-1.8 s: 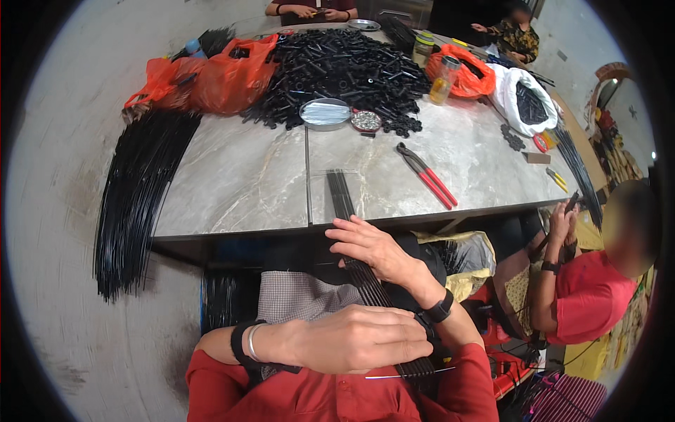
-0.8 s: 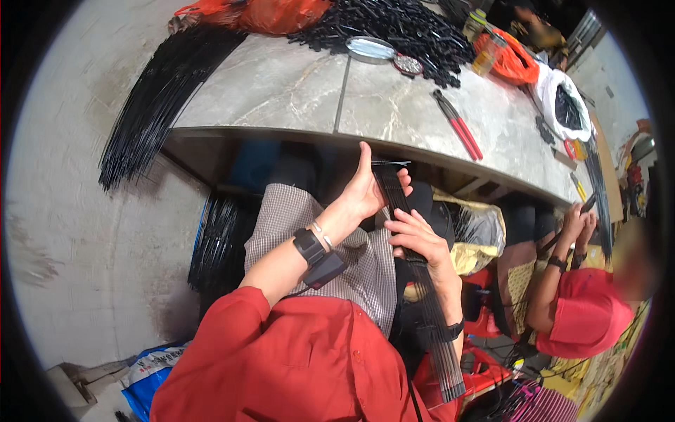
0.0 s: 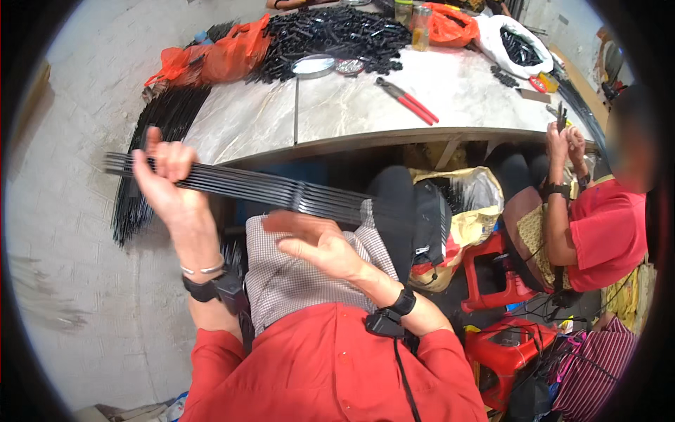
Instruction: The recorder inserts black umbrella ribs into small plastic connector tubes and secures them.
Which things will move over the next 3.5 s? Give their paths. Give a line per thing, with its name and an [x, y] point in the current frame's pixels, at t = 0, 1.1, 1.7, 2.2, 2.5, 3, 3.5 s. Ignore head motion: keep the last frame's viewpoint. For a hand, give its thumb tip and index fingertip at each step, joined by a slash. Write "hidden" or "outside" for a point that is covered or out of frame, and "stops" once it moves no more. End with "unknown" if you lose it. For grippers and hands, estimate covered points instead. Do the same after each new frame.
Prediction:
bundle of black umbrella ribs: [285, 194] [248, 157] [181, 215] [163, 244] [161, 252] [162, 258] [176, 235]
left hand: [135, 149]/[153, 131] [187, 74]/[216, 84] [108, 149]/[63, 159] [87, 208]/[46, 201] [41, 219]/[59, 197] [38, 202]/[57, 193] [90, 184]/[70, 181]
right hand: [283, 245]/[270, 221] [322, 186]/[311, 162] [282, 223]/[281, 224] [272, 224]/[272, 226] [293, 218]/[289, 223] [306, 202]/[301, 210] [312, 198]/[306, 203]

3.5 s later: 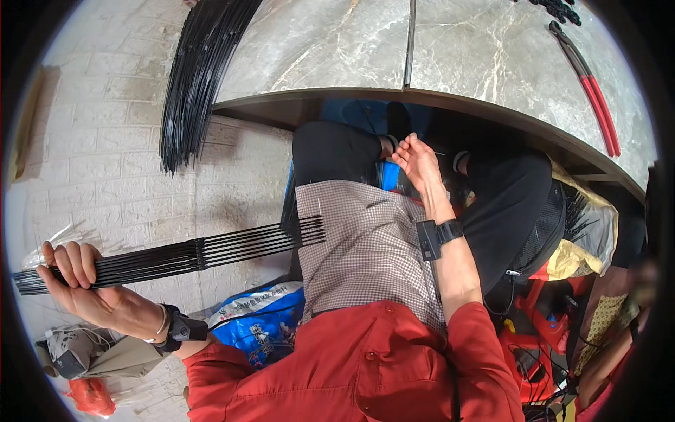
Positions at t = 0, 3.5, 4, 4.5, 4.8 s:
bundle of black umbrella ribs: [198, 254] hidden hidden hidden [304, 153]
right hand: [412, 136]/[403, 138] [413, 250]/[412, 249] [456, 260]/[450, 247] [516, 346]/[524, 333] [393, 259]/[392, 248]

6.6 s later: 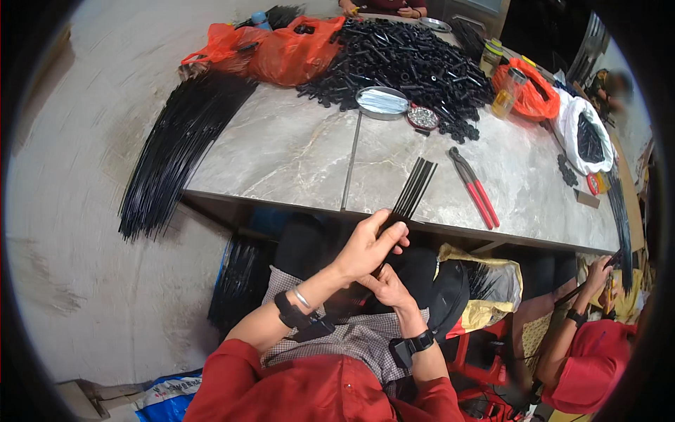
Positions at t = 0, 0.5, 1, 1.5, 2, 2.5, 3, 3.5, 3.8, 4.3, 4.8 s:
bundle of black umbrella ribs: [384, 251] [354, 259] [359, 257] [349, 272] [352, 282] [351, 289] [345, 280] [325, 305] [324, 335] [325, 328] [328, 329]
left hand: [404, 228]/[404, 228] [371, 227]/[379, 234] [366, 234]/[381, 249] [362, 224]/[373, 241] [357, 241]/[364, 256] [363, 245]/[374, 265] [353, 242]/[364, 253] [339, 249]/[351, 265] [339, 253]/[350, 269] [348, 250]/[361, 255] [324, 229]/[326, 226]
right hand: [358, 275]/[350, 278] [356, 286]/[350, 273] [370, 208]/[369, 189] [366, 266]/[360, 242] [373, 250]/[377, 237] [380, 248]/[379, 250] [377, 260]/[372, 252] [343, 300]/[350, 281] [330, 308]/[343, 294] [334, 295]/[332, 290] [337, 292]/[331, 290]

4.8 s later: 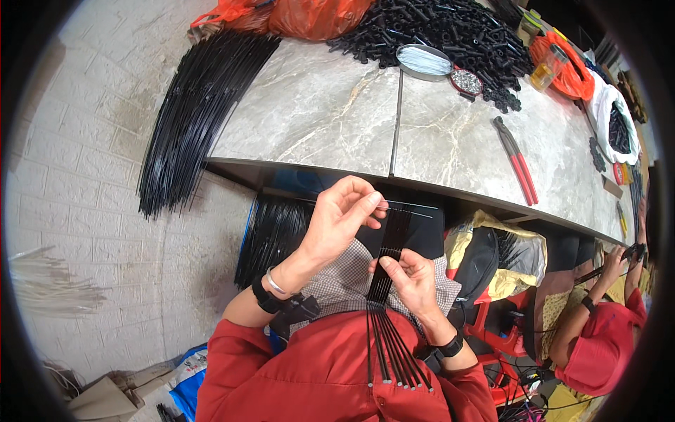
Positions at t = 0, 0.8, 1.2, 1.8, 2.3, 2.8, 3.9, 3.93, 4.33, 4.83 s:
bundle of black umbrella ribs: [377, 301] [377, 302] [377, 303] [377, 305] [378, 307] [379, 304] [391, 295] [392, 294] [386, 299] [382, 302]
small black plastic connector tube: hidden hidden hidden hidden hidden hidden [366, 61] [365, 61] [381, 152] [376, 181]
left hand: [376, 198]/[377, 194] [390, 226]/[384, 226] [389, 226]/[384, 227] [388, 226]/[384, 227] [388, 226]/[381, 229] [385, 226]/[380, 226] [366, 64]/[358, 60] [365, 64]/[358, 62] [378, 142]/[383, 141] [373, 177]/[382, 181]
right hand: [383, 261]/[376, 258] [385, 260]/[378, 254] [386, 259]/[379, 254] [385, 260]/[378, 256] [383, 264]/[378, 256] [383, 261]/[378, 255] [401, 260]/[398, 258] [400, 260]/[397, 258] [396, 258]/[392, 257] [390, 262]/[385, 260]

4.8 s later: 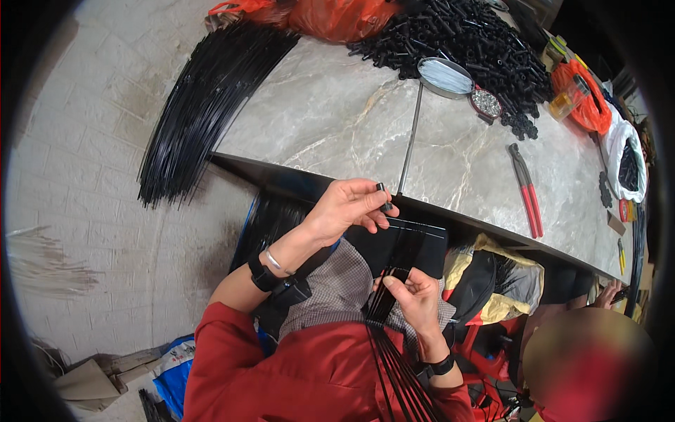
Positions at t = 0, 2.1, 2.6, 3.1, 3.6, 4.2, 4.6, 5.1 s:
small black plastic connector tube: [384, 197] hidden [393, 212] [392, 215] [391, 219] [389, 219] [389, 225] [385, 228]

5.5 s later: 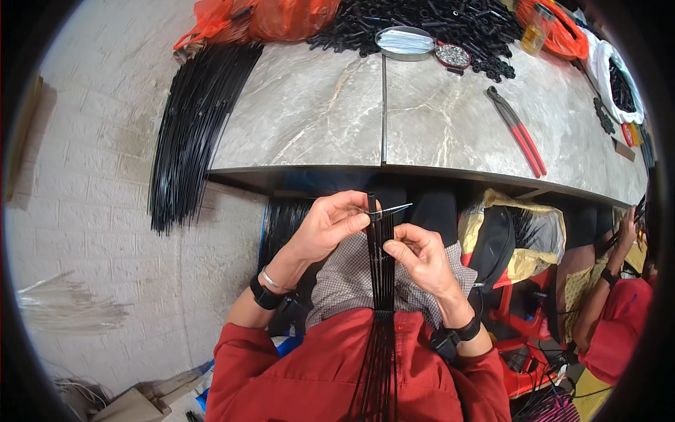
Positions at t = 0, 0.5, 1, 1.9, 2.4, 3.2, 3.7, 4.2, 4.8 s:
bundle of black umbrella ribs: [384, 309] [385, 310] [387, 298] [394, 251] [412, 246] [393, 257] [414, 255] [431, 235] [426, 224]
small black plastic connector tube: [372, 206] [372, 206] [375, 204] hidden hidden [419, 220] [440, 226] [454, 209] [445, 199]
left hand: [367, 221]/[375, 205] [368, 222]/[375, 205] [363, 215]/[370, 208] [392, 227]/[400, 219] [369, 196]/[374, 173] [218, 301]/[219, 288] [240, 292]/[243, 277] [263, 262]/[270, 246] [292, 257]/[301, 245]
right hand: [386, 246]/[382, 239] [387, 247]/[384, 241] [378, 239]/[365, 243] [401, 250]/[396, 249] [427, 247]/[414, 237] [406, 261]/[395, 254] [424, 262]/[412, 249] [440, 245]/[426, 236] [430, 240]/[418, 226]

